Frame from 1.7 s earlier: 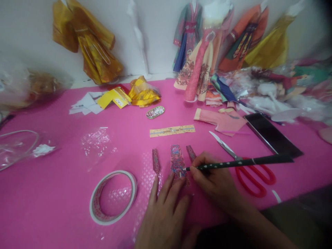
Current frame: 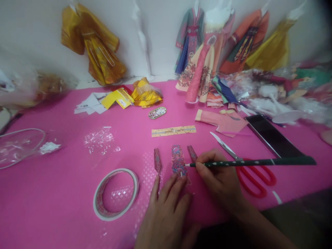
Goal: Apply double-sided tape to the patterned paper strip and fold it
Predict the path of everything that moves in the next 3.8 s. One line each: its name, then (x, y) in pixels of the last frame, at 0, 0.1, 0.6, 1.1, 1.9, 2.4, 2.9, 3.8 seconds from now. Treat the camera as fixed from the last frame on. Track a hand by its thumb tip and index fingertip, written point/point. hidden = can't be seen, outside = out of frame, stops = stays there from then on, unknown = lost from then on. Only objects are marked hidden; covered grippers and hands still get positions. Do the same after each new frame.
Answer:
dark green pencil with white dots: (242, 163) (242, 164) (236, 151) (214, 146) (212, 145) (211, 145) (213, 146) (212, 151)
left hand: (198, 218)/(193, 197) (197, 218)/(193, 197) (190, 218)/(192, 198) (191, 218)/(193, 201) (190, 219)/(191, 198) (190, 220)/(192, 197) (191, 218)/(192, 198) (196, 219)/(193, 197)
right hand: (198, 162)/(201, 167) (198, 163)/(200, 168) (192, 158)/(196, 165) (182, 160)/(185, 164) (187, 165)/(189, 169) (186, 164)/(189, 168) (184, 164)/(188, 168) (182, 164)/(183, 168)

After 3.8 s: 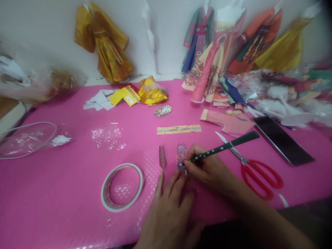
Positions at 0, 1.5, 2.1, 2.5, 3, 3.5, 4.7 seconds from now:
dark green pencil with white dots: (218, 149) (218, 150) (218, 143) (218, 143) (217, 148) (221, 144) (219, 146)

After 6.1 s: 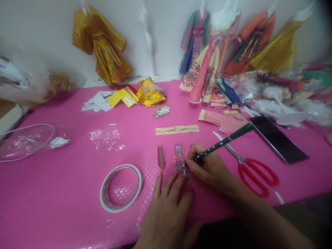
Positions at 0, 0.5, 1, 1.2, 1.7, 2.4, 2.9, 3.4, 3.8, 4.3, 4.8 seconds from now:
dark green pencil with white dots: (217, 146) (219, 146) (216, 148) (219, 149) (224, 144) (214, 144) (215, 144) (215, 145) (214, 148) (212, 149) (212, 150)
left hand: (194, 215)/(194, 195) (197, 217)/(194, 196) (194, 216)/(193, 195) (199, 217)/(194, 194) (200, 218)/(194, 194) (201, 219)/(194, 194) (197, 217)/(194, 195) (203, 219)/(195, 194) stops
right hand: (190, 161)/(192, 164) (189, 161)/(192, 164) (187, 162)/(189, 166) (188, 161)/(189, 166) (193, 157)/(196, 162) (188, 162)/(191, 166) (188, 163)/(190, 166) (187, 162)/(189, 166) (186, 164)/(186, 167) stops

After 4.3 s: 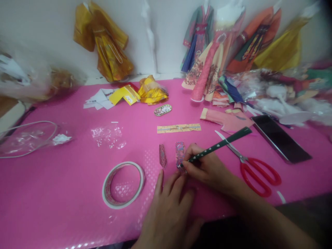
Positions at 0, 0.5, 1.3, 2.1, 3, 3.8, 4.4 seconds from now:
dark green pencil with white dots: (215, 147) (215, 149) (220, 143) (243, 151) (221, 146) (208, 134) (209, 134)
left hand: (202, 217)/(196, 193) (203, 217)/(196, 190) (202, 217)/(196, 193) (194, 212)/(196, 189) (185, 202)/(191, 184) (188, 209)/(194, 190) (185, 215)/(191, 200)
right hand: (186, 162)/(186, 164) (185, 162)/(186, 165) (190, 157)/(192, 161) (203, 142)/(201, 142) (227, 132)/(215, 130) (205, 124)/(198, 126) (194, 194)/(194, 195)

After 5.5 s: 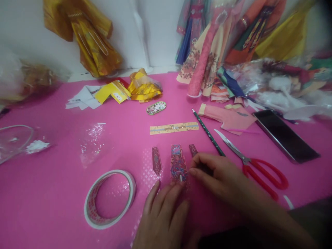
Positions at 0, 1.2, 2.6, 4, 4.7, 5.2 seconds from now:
left hand: (182, 218)/(188, 203) (191, 223)/(190, 195) stops
right hand: (191, 169)/(195, 177) (184, 170)/(188, 180) stops

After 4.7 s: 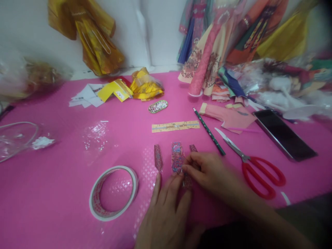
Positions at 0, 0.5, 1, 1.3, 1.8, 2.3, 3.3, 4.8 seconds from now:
left hand: (193, 218)/(191, 188) (193, 217)/(191, 189) (193, 220)/(191, 189) (192, 218)/(190, 188) (201, 222)/(191, 191) (199, 219)/(191, 191) (189, 217)/(190, 190) (193, 217)/(191, 189)
right hand: (186, 166)/(190, 174) (186, 165)/(188, 174) (186, 166)/(189, 173) (185, 165)/(188, 173) (184, 160)/(189, 171) (185, 164)/(187, 173) (200, 172)/(192, 171) (192, 172)/(183, 170)

